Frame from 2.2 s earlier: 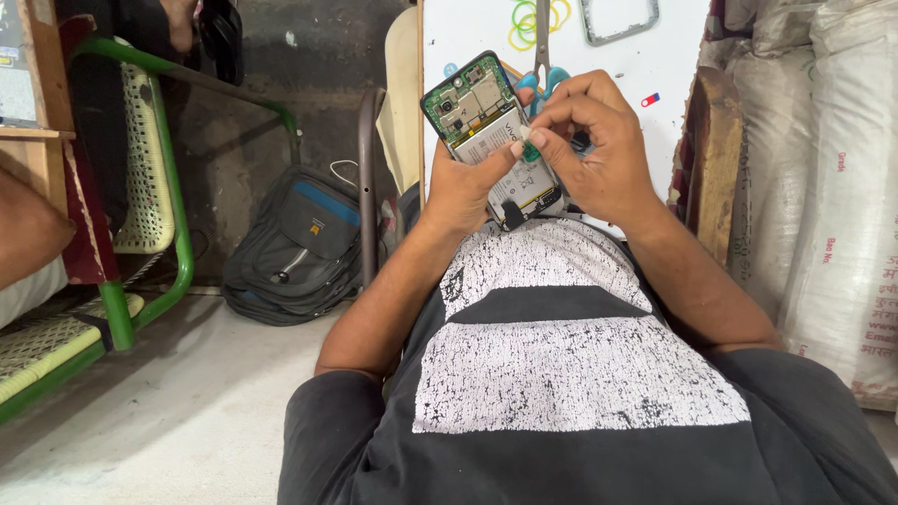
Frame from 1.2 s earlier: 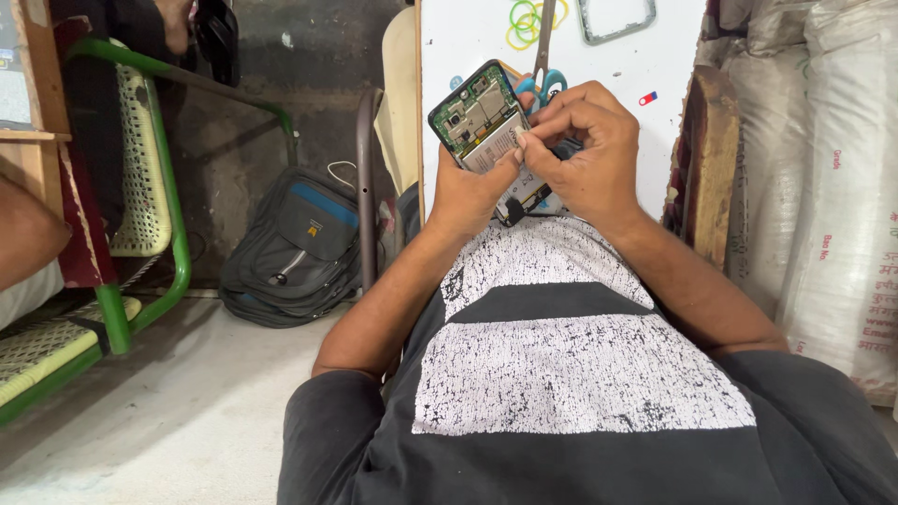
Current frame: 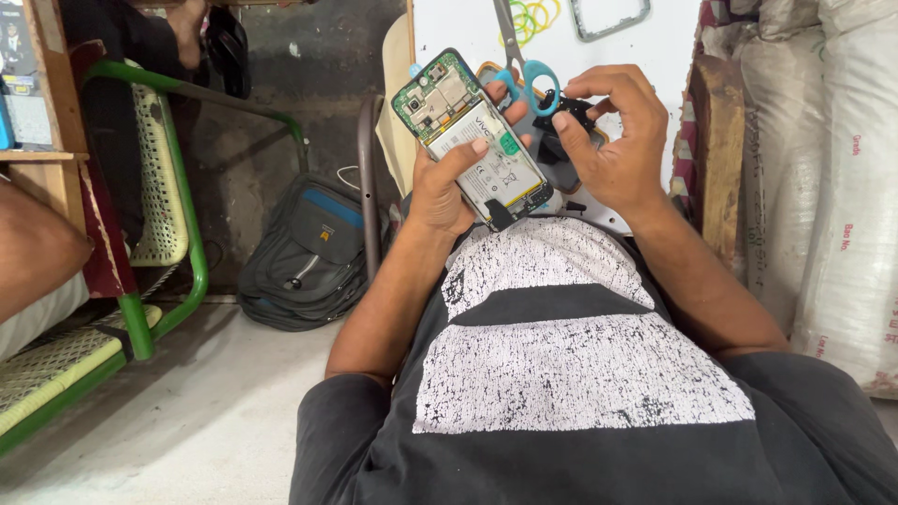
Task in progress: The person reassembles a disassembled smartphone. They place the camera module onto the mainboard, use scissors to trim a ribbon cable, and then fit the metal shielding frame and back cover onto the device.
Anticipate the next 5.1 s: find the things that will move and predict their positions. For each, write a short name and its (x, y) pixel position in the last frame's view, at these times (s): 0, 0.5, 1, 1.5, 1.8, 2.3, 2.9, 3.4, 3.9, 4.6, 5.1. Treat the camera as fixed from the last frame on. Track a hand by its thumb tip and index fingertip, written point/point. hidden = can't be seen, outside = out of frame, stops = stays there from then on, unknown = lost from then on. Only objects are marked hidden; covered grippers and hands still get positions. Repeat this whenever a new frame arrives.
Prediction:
opened smartphone with exposed battery: (474, 140) (479, 141) (490, 142) (501, 151) (502, 154) (491, 147) (406, 98) (390, 101) (397, 102) (414, 105) (427, 105)
blue-handled scissors: (515, 53) (521, 57) (535, 55) (558, 68) (566, 66) (605, 73) (533, 197) (494, 194) stops
left hand: (484, 144)/(479, 81) (478, 140)/(492, 84) (492, 133)/(508, 79) (495, 153)/(519, 92) (497, 155)/(530, 106) (477, 134)/(521, 91) (311, 91)/(410, 31) (298, 101)/(378, 36) (307, 108)/(389, 41) (325, 108)/(414, 51) (352, 105)/(433, 49)
right hand: (555, 111)/(571, 90) (561, 120)/(573, 99) (562, 109)/(577, 83) (596, 98)/(574, 83) (586, 113)/(564, 85) (595, 121)/(584, 74) (550, 223)/(549, 186) (513, 234)/(513, 196) (513, 234)/(507, 192) stops

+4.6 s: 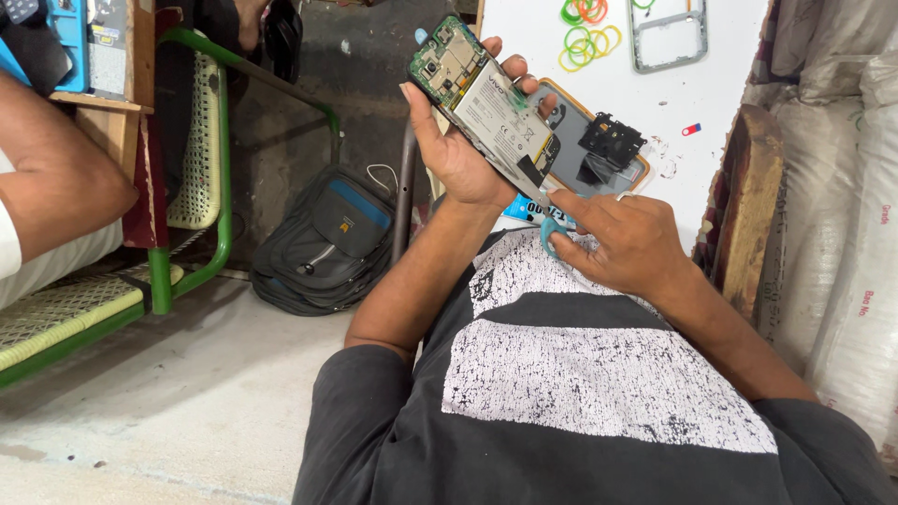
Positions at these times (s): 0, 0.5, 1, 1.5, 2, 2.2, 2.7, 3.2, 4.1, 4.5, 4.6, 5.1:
opened smartphone with exposed battery: (484, 101) (497, 104) (496, 98) (502, 108) (495, 110) (491, 110) (513, 116) (519, 115) (518, 127) (530, 128) stops
blue-handled scissors: (540, 201) (540, 205) (539, 201) (541, 205) (557, 199) (559, 194) (546, 201) (549, 196) (549, 210) stops
left hand: (401, 91)/(495, 50) (426, 92)/(513, 52) (425, 93)/(511, 51) (434, 101)/(519, 59) (425, 99)/(510, 58) (424, 104)/(506, 59) (453, 107)/(529, 66) (459, 93)/(536, 59) (459, 108)/(536, 75) (476, 111)/(551, 79) (477, 111)/(553, 80) (481, 114)/(559, 82)

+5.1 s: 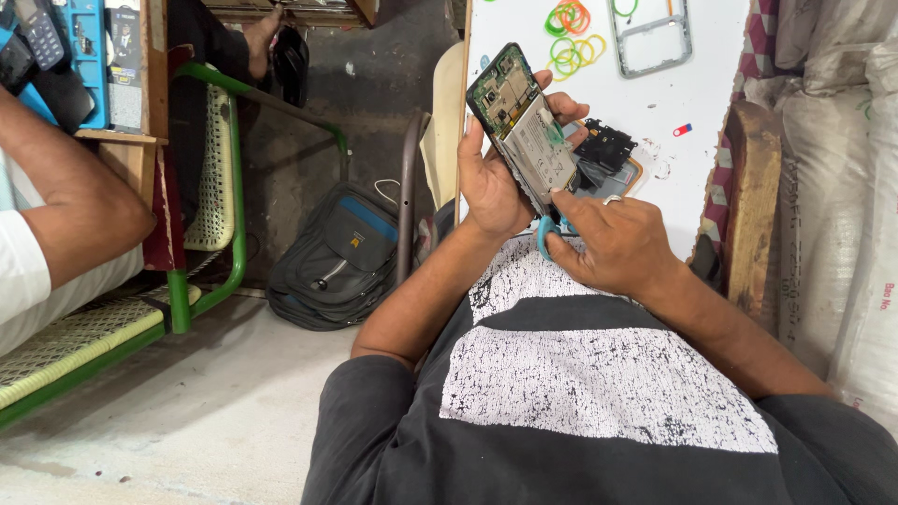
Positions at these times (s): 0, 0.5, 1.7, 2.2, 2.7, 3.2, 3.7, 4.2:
opened smartphone with exposed battery: (523, 129) (523, 129) (520, 127) (516, 125) (525, 128) (531, 132) (536, 134) (543, 139)
left hand: (470, 117)/(545, 82) (471, 115)/(545, 83) (462, 111)/(545, 83) (458, 112)/(543, 80) (471, 115)/(549, 85) (481, 119)/(556, 92) (488, 123)/(562, 95) (498, 131)/(570, 104)

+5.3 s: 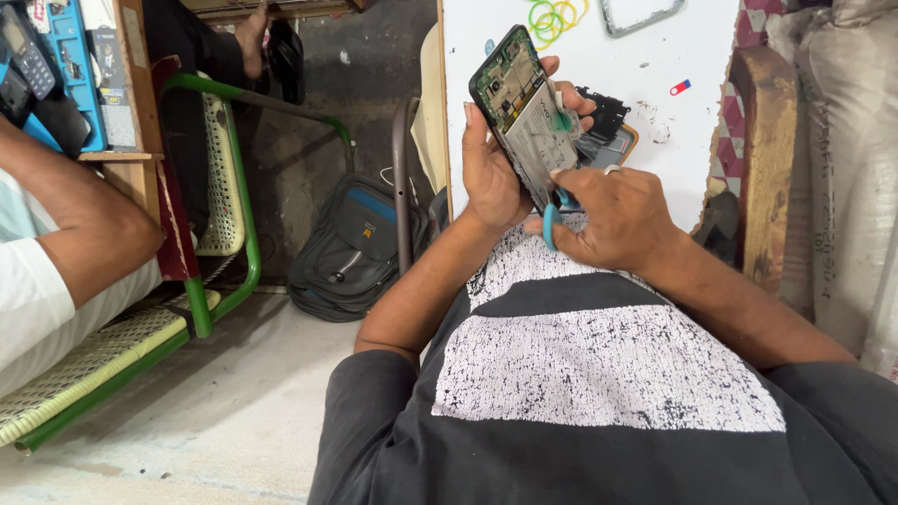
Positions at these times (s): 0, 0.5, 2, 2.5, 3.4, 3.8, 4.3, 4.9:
opened smartphone with exposed battery: (525, 116) (480, 118) (496, 130) (507, 131) (528, 139) (528, 137) (533, 141) (543, 144)
blue-handled scissors: (549, 196) (666, 120) (585, 164) stops
left hand: (467, 105)/(553, 70) (395, 89)/(501, 59) (485, 125)/(523, 71) (511, 147)/(535, 77) (524, 147)/(561, 83) (560, 143)/(558, 84) (562, 152)/(562, 91) (568, 153)/(566, 97)
right hand: (535, 224)/(564, 180) (631, 149)/(681, 125) (599, 138)/(597, 124) (581, 124)/(579, 123) (562, 155)/(565, 152) (559, 157)/(566, 152) (578, 150)/(597, 129) (586, 137)/(565, 129)

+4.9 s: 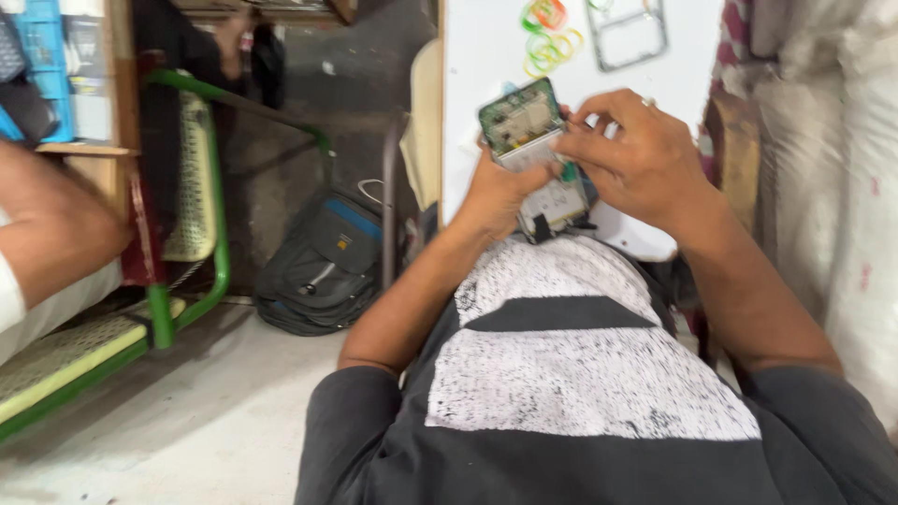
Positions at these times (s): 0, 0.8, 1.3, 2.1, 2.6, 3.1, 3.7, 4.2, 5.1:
opened smartphone with exposed battery: (536, 160) (524, 149) (505, 148) (501, 149) (499, 148) (514, 144) (523, 143) (507, 156) (509, 154)
left hand: (560, 170)/(559, 116) (547, 147)/(540, 87) (538, 155)/(526, 91) (537, 154)/(521, 97) (536, 153)/(519, 94) (541, 143)/(531, 89) (547, 144)/(542, 88) (535, 159)/(521, 102) (544, 162)/(523, 100)
right hand: (580, 155)/(561, 146) (588, 145)/(592, 138) (557, 168)/(561, 161) (544, 169)/(549, 160) (548, 174)/(553, 165) (551, 165)/(556, 151) (556, 151)/(574, 122) (542, 178)/(555, 138) (542, 174)/(557, 153)

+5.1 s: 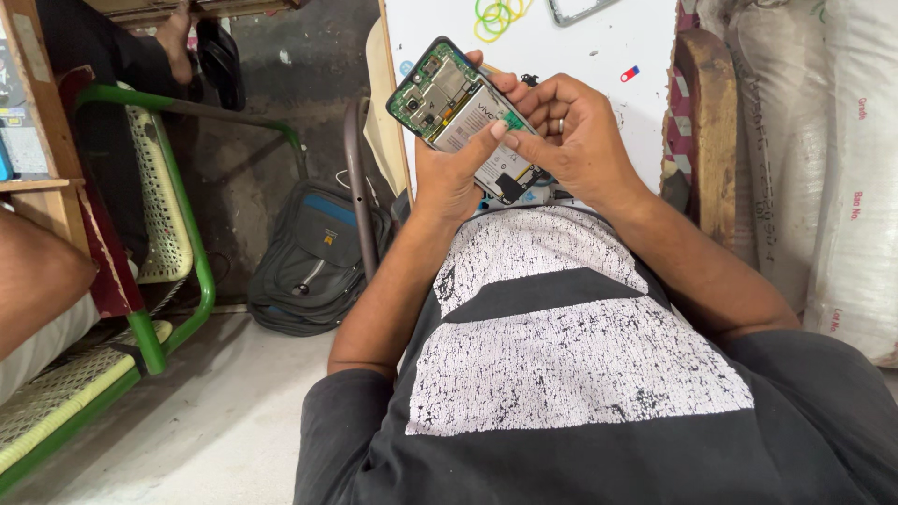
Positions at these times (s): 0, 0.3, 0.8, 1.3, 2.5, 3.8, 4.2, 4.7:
opened smartphone with exposed battery: (467, 121) (465, 119) (463, 108) (467, 103) (450, 116) (456, 105) (451, 109) (411, 112)
left hand: (504, 125)/(473, 59) (498, 114)/(468, 56) (496, 88)/(470, 33) (494, 85)/(466, 28) (487, 112)/(458, 55) (480, 86)/(452, 34) (475, 89)/(446, 34) (429, 97)/(391, 50)
right hand: (506, 138)/(519, 113) (501, 150)/(524, 92) (500, 121)/(497, 111) (516, 100)/(516, 94) (497, 141)/(505, 129) (494, 138)/(489, 122) (494, 152)/(482, 131) (603, 77)/(608, 57)

